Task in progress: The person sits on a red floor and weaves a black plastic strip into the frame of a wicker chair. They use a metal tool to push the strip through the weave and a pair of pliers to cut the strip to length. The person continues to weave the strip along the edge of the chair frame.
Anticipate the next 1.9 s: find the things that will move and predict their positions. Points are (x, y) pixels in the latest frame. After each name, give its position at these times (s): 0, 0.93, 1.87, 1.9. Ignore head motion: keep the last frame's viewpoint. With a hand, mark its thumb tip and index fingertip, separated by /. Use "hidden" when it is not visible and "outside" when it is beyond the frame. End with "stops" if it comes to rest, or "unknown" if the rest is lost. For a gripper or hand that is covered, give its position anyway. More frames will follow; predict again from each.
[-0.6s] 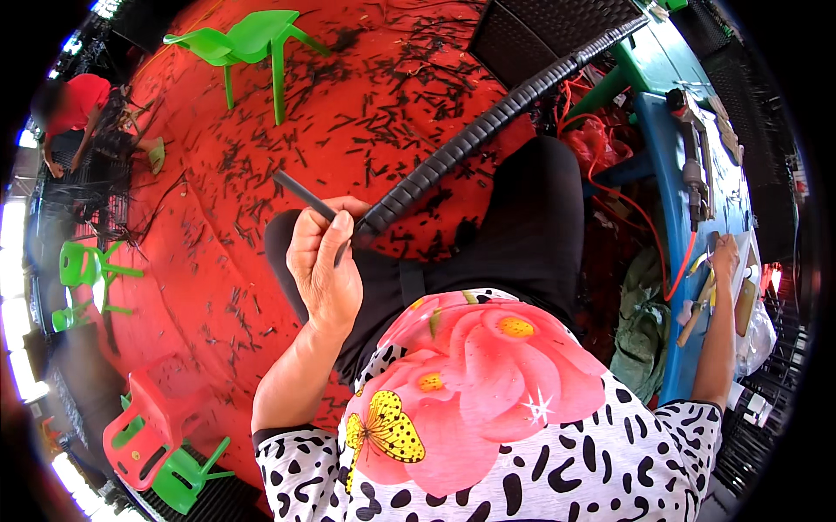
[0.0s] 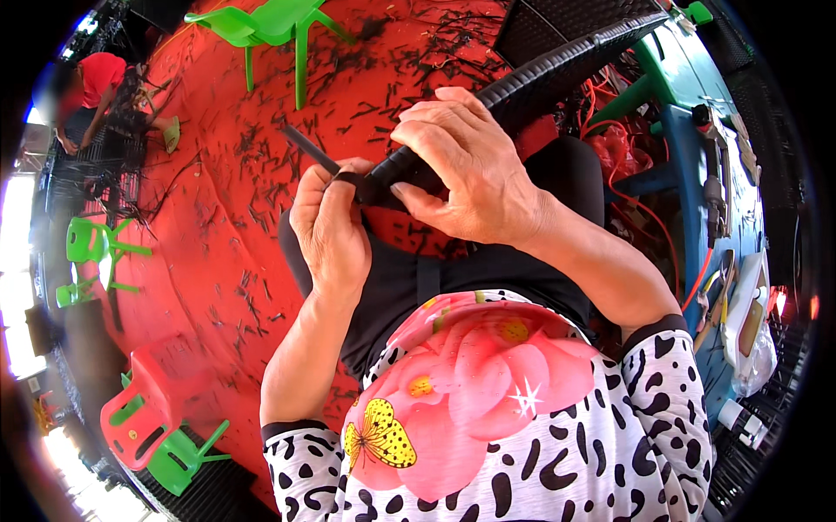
black wicker chair frame: (529, 76) (506, 76) (518, 89) (518, 88)
left hand: (343, 179)/(356, 166) (388, 195)/(356, 153) (407, 201)/(369, 179) (406, 202)/(368, 179)
right hand: (412, 182)/(411, 138) (396, 166)/(392, 140) (412, 185)/(400, 170) (414, 185)/(401, 170)

